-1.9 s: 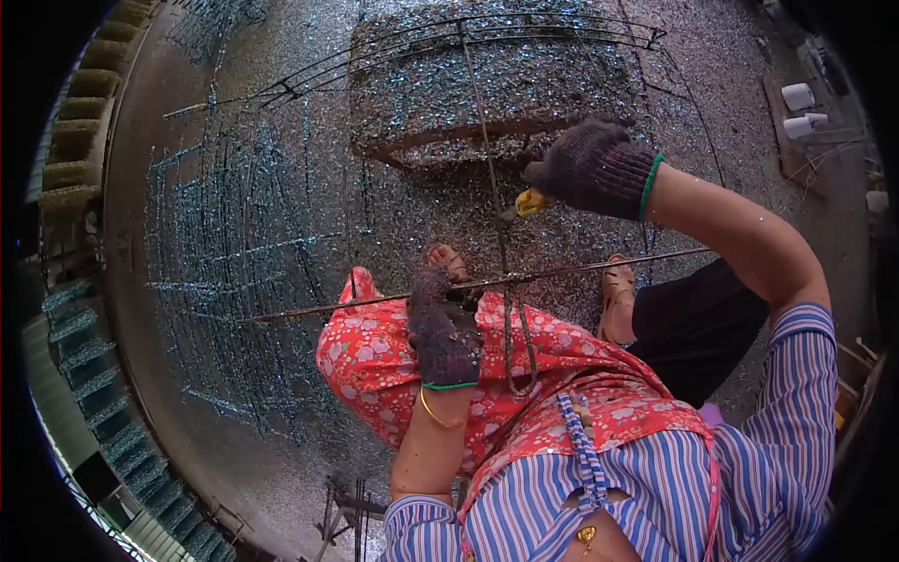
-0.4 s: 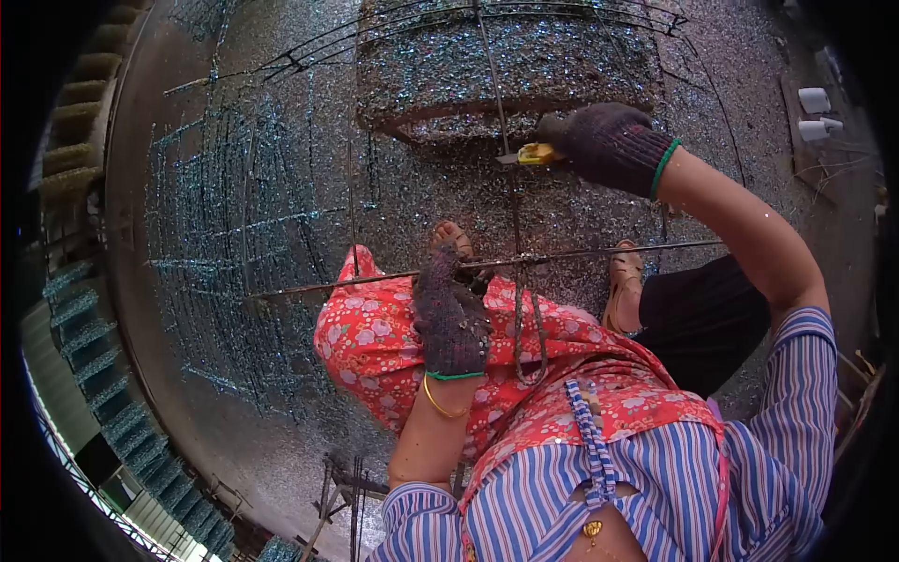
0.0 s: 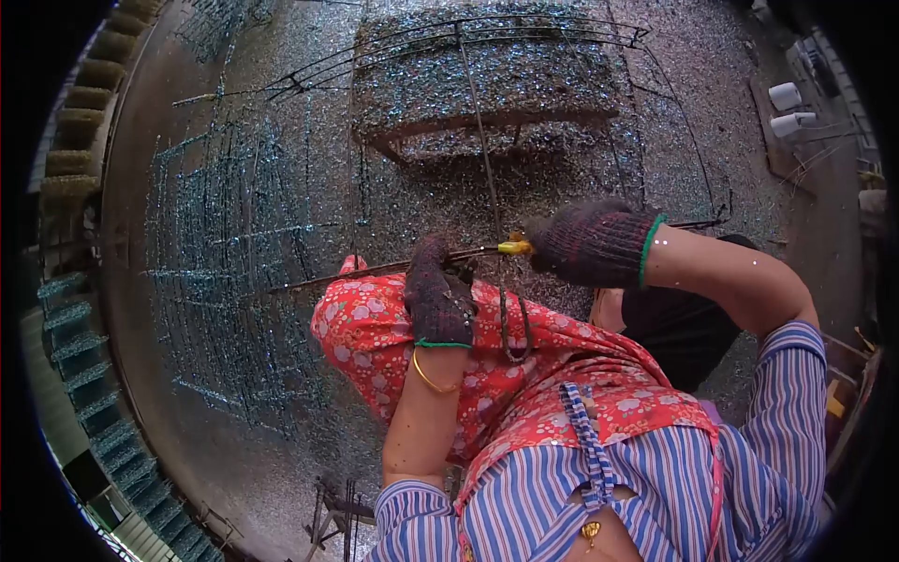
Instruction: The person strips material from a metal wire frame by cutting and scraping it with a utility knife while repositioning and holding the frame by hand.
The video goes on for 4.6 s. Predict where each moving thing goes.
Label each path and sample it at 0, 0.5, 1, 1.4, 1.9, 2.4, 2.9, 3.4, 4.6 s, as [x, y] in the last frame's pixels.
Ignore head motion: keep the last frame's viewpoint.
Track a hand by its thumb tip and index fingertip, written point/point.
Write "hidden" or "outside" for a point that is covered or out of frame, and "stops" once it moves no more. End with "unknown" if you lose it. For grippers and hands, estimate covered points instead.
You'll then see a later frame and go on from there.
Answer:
black metal wire frame: [489, 169] [487, 183] [553, 114] [579, 12] outside [669, 7] [672, 36] [658, 71] [740, 55]
yellow utility knife: [517, 247] [624, 262] [813, 186] [811, 139] [794, 143] [815, 176] [787, 177] [774, 199] [810, 163]
left hand: [432, 241]/[440, 238] [409, 227]/[426, 233] [350, 142]/[393, 167] [284, 58]/[321, 61] [612, 16]/outside outside outside [566, 17]/[665, 17] [767, 101]/[799, 111]
right hand: [549, 260]/[553, 237] [637, 280]/[644, 256] [806, 189]/[796, 176] [801, 130]/[792, 122] [812, 115]/[807, 93] [806, 179]/[794, 167] [783, 188]/[788, 179] [772, 212]/[774, 198] [804, 171]/[797, 146]

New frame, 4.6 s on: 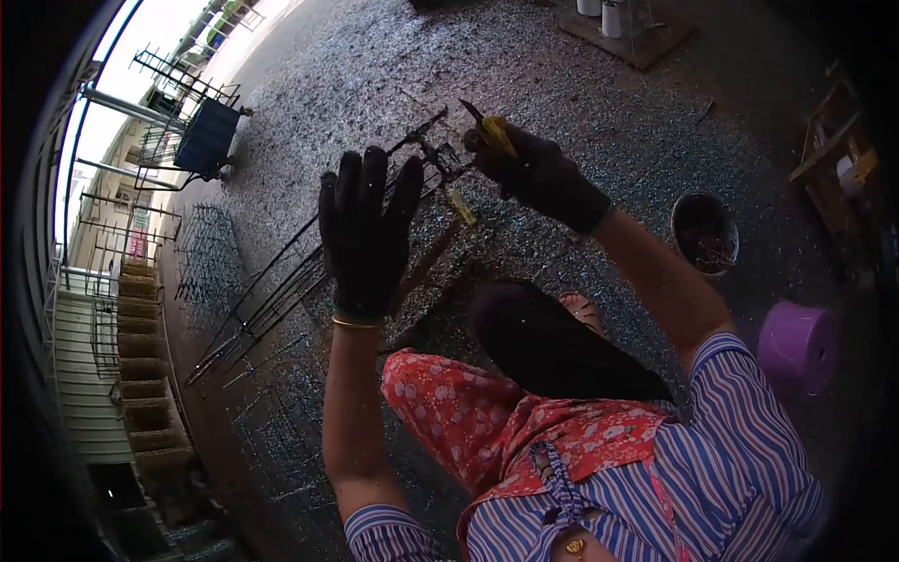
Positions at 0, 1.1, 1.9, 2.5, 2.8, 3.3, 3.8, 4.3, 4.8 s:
black metal wire frame: [312, 264] [331, 271] [406, 306] stops
yellow utility knife: [493, 135] [603, 152] [582, 284] [573, 281] [574, 281] [564, 277] [563, 276] [568, 281] [551, 268]
left hand: [392, 195]/[404, 162] [424, 213]/[409, 176] [498, 315]/[491, 300] [500, 313]/[497, 292] [499, 315]/[496, 293] [496, 315]/[493, 299] stops
right hand: [482, 163]/[474, 142] [592, 171]/[594, 155] [598, 289]/[590, 274] [588, 278]/[584, 271] [588, 277]/[587, 271] [584, 277]/[583, 268] [580, 276]/[580, 269] [577, 280]/[579, 269] [566, 273]/[566, 267]

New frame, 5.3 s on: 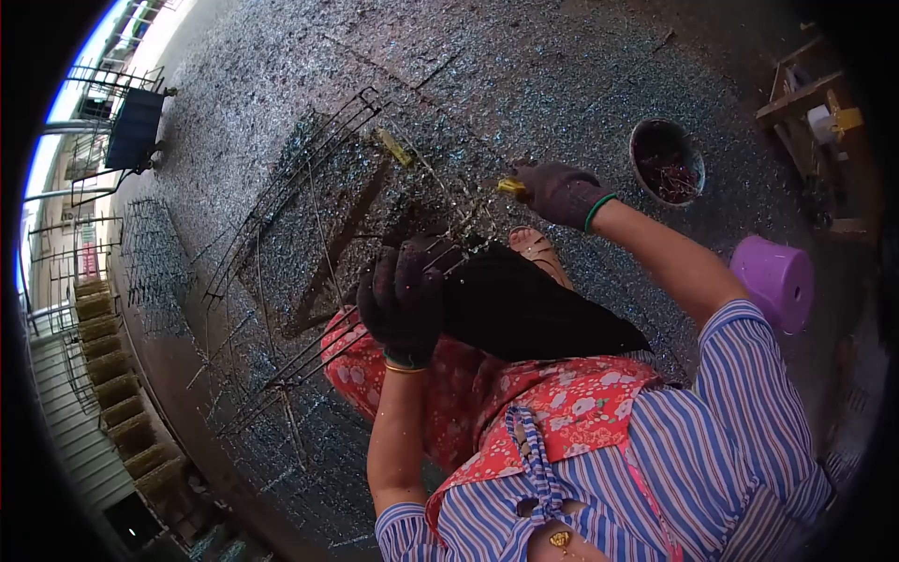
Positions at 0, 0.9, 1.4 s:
yellow utility knife: [511, 187] [516, 229] [505, 219]
left hand: [430, 269]/[424, 267] [429, 259]/[419, 249] [429, 258]/[424, 252]
right hand: [525, 204]/[525, 192] [511, 238]/[513, 230] [498, 229]/[500, 221]

